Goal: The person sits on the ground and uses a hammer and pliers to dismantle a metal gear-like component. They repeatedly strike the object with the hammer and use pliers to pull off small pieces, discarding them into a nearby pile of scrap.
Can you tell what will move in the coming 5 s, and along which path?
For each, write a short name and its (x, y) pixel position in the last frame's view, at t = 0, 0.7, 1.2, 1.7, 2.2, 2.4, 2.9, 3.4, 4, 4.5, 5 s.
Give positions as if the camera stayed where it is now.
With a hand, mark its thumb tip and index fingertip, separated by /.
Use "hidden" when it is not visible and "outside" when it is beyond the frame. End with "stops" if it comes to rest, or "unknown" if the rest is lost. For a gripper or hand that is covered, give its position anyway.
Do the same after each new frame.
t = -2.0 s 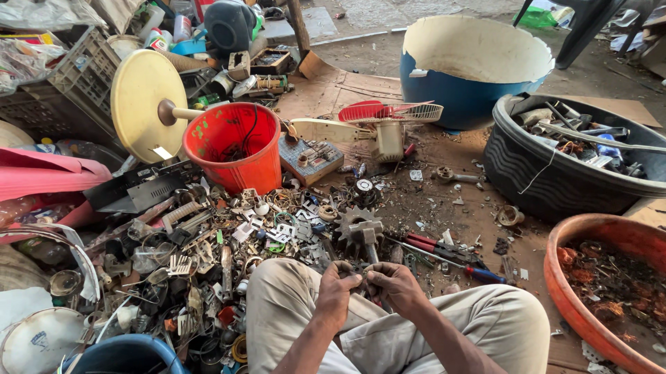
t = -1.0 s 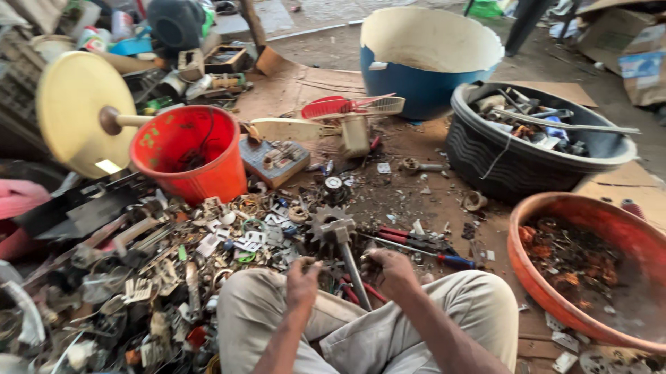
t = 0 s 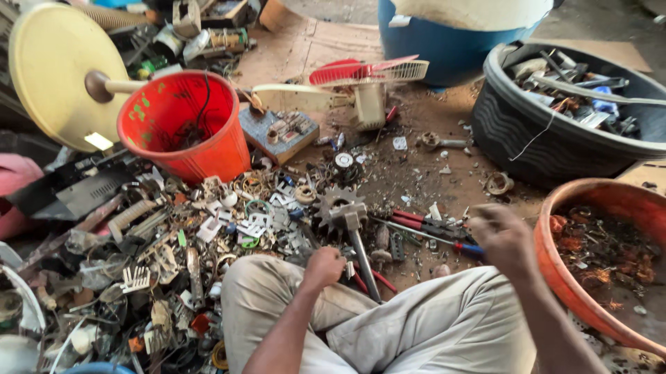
metal hammer: (358, 246) (358, 246) (350, 237) (334, 212) (338, 213) (353, 237) (355, 249) stops
small metal component: hidden (338, 247) (327, 235) (318, 225) (310, 215) (310, 211) (341, 246) (341, 247) (339, 245) (331, 235) (323, 233)
left hand: (344, 259)/(338, 261) (336, 244)/(333, 242) (305, 227)/(306, 236) (311, 220)/(311, 226) (301, 217)/(305, 224) (308, 209)/(304, 206) (335, 242)/(339, 244) (341, 247)/(336, 252) (338, 246)/(338, 246) (327, 227)/(323, 232) (327, 230)/(327, 237)
right hand: (475, 221)/(478, 209) (352, 242)/(346, 242) (349, 238)/(352, 249) (341, 231)/(343, 206) (338, 231)/(346, 213) (347, 243)/(349, 241) (350, 245)/(347, 241) (351, 245)/(344, 243) (346, 244)/(345, 237) (349, 243)/(351, 237) (385, 218)/(387, 218)

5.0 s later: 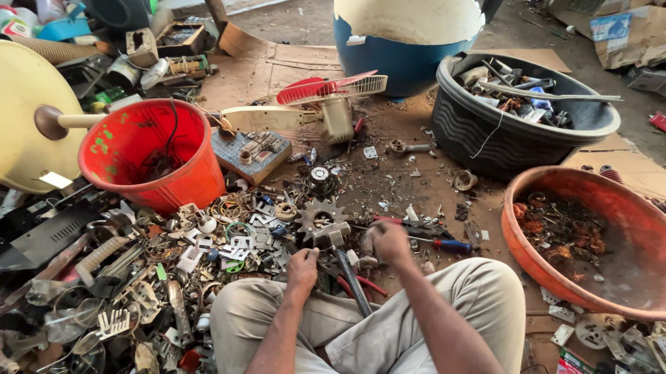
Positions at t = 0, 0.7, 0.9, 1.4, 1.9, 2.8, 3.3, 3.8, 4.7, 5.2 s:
red-handled pliers: (357, 283) (357, 283) (357, 283) (357, 283) (357, 282) (358, 282) (388, 237) (346, 264) (338, 270) (336, 269)
small metal component: (312, 252) (304, 240) (306, 241) (303, 243) (303, 241) (310, 240) (308, 236) (301, 237) (313, 242) (312, 241)
left hand: (316, 248)/(316, 256) (301, 234)/(310, 239) (308, 238)/(315, 240) (303, 237)/(307, 244) (306, 236)/(306, 240) (308, 236)/(314, 239) (309, 233)/(320, 243) (298, 230)/(306, 232) (315, 240)/(315, 240) (313, 243)/(314, 240)
right hand: (372, 230)/(373, 230) (354, 274)/(354, 272) (359, 287)/(368, 282) (386, 258)/(388, 258) (366, 288)/(370, 289) (360, 272)/(369, 275) (392, 264)/(381, 239) (373, 292)/(339, 255) (357, 293)/(328, 267) (352, 292)/(331, 278)

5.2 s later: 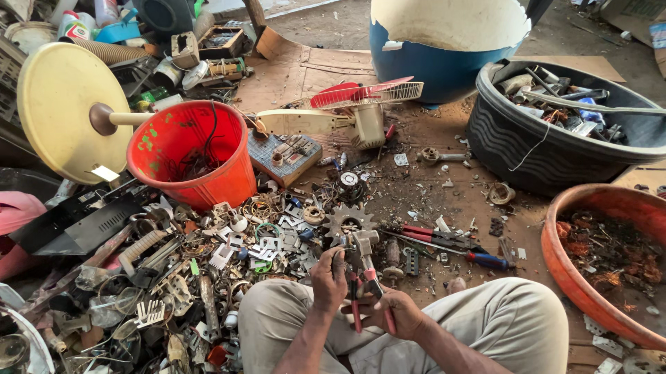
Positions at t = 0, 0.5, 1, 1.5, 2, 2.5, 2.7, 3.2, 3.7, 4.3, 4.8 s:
red-handled pliers: (363, 280) (363, 284) (369, 288) (368, 287) (372, 287) (373, 290) (370, 290) (364, 292) (365, 292) (376, 278) (366, 285)
small metal component: (340, 250) (341, 251) (348, 249) (342, 249) (337, 249) (328, 258) (333, 257) (342, 264) (343, 266) (330, 250) (331, 248)
left hand: (341, 253)/(343, 249) (343, 253)/(344, 250) (351, 252)/(362, 252) (347, 253)/(347, 256) (336, 246)/(341, 252) (315, 239)/(329, 255) (329, 251)/(336, 248) (346, 256)/(352, 248) (346, 262)/(348, 252) (338, 248)/(327, 235) (336, 250)/(320, 231)
right hand: (380, 306)/(358, 289) (369, 300)/(359, 287) (359, 296)/(364, 311) (362, 297)/(365, 313) (368, 302)/(367, 306) (375, 304)/(373, 306) (374, 303)/(362, 296) (376, 303)/(359, 292) (379, 310)/(356, 294) (379, 297)/(374, 284) (377, 316)/(364, 290)

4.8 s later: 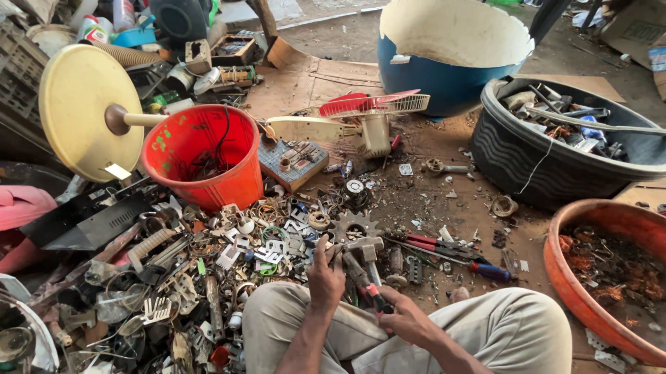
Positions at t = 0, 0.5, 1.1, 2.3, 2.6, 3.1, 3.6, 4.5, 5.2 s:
red-handled pliers: (368, 290) (371, 288) (437, 286) (625, 328) (622, 329) (618, 330) (637, 313) (637, 285) (472, 256)
small metal component: (335, 252) (343, 251) (409, 240) (598, 266) (598, 263) (594, 272) (628, 259) (466, 238) (375, 263)
left hand: (340, 255)/(325, 236) (346, 261)/(337, 238) (406, 249)/(409, 228) (611, 274)/(613, 268) (615, 267)/(609, 264) (607, 279)/(601, 278) (640, 262)/(638, 265) (472, 235)/(474, 234) (357, 253)/(374, 251)
right hand: (379, 321)/(366, 295) (384, 315)/(378, 296) (443, 321)/(442, 306) (632, 372)/(606, 333) (626, 370)/(606, 330) (620, 365)/(603, 333) (628, 317)/(613, 325) (636, 311)/(614, 288) (480, 281)/(469, 263)

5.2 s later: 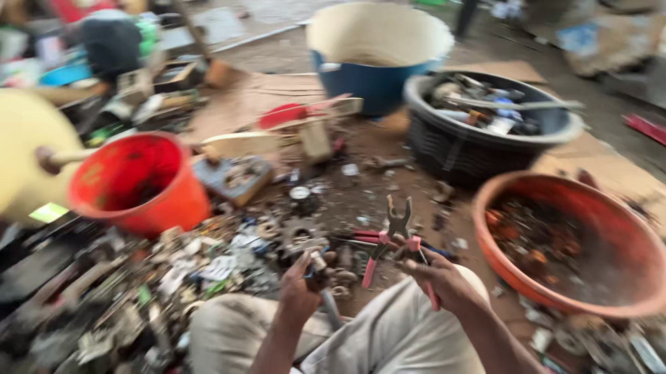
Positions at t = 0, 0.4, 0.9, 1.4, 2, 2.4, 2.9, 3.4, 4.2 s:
metal hammer: (328, 299) (328, 299) (328, 299) (328, 299) (328, 299) (328, 299) (322, 278) (323, 245) (312, 246)
red-handled pliers: (400, 243) (353, 266) hidden hidden hidden hidden hidden hidden hidden
small metal component: (317, 263) (286, 270) (300, 269) (275, 271) (280, 266) (297, 267) (294, 258) (294, 250) (297, 249)
left hand: (298, 255)/(315, 251) (278, 271)/(290, 256) (303, 270)/(304, 256) (265, 262)/(273, 260) (276, 263)/(279, 252) (293, 268)/(303, 259) (289, 267)/(291, 267) (289, 254)/(288, 260) (293, 253)/(289, 259)
right hand: (407, 265)/(399, 250) (355, 267)/(363, 263) (305, 281)/(297, 273) (321, 265)/(318, 262) (164, 170)/(162, 149) (296, 272)/(292, 262) (316, 267)/(326, 247) (319, 262)/(324, 248) (308, 255)/(314, 241)

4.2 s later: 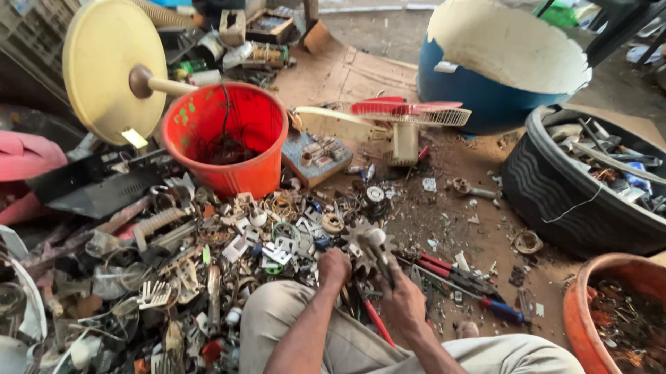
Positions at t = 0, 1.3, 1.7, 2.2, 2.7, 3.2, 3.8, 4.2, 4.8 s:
metal hammer: (381, 263) (381, 260) (379, 256) (375, 253) (388, 274) (400, 301) stops
small metal component: (352, 252) (350, 250) (348, 246) (349, 246) (349, 251) (378, 288) (374, 304) (375, 303) (343, 280)
left hand: (347, 256)/(339, 260) (345, 254)/(345, 254) (344, 250)/(344, 254) (346, 250)/(343, 252) (350, 249)/(348, 250) (374, 283)/(377, 279) (374, 292)/(377, 293) (372, 299)/(372, 295) (345, 274)/(350, 276)
right hand: (380, 276)/(388, 260) (380, 275)/(390, 255) (382, 274)/(384, 265) (376, 270)/(383, 254) (382, 279)/(384, 279) (390, 283)/(383, 284) (380, 303)/(377, 301) (384, 297)/(383, 294) (426, 299)/(427, 299)

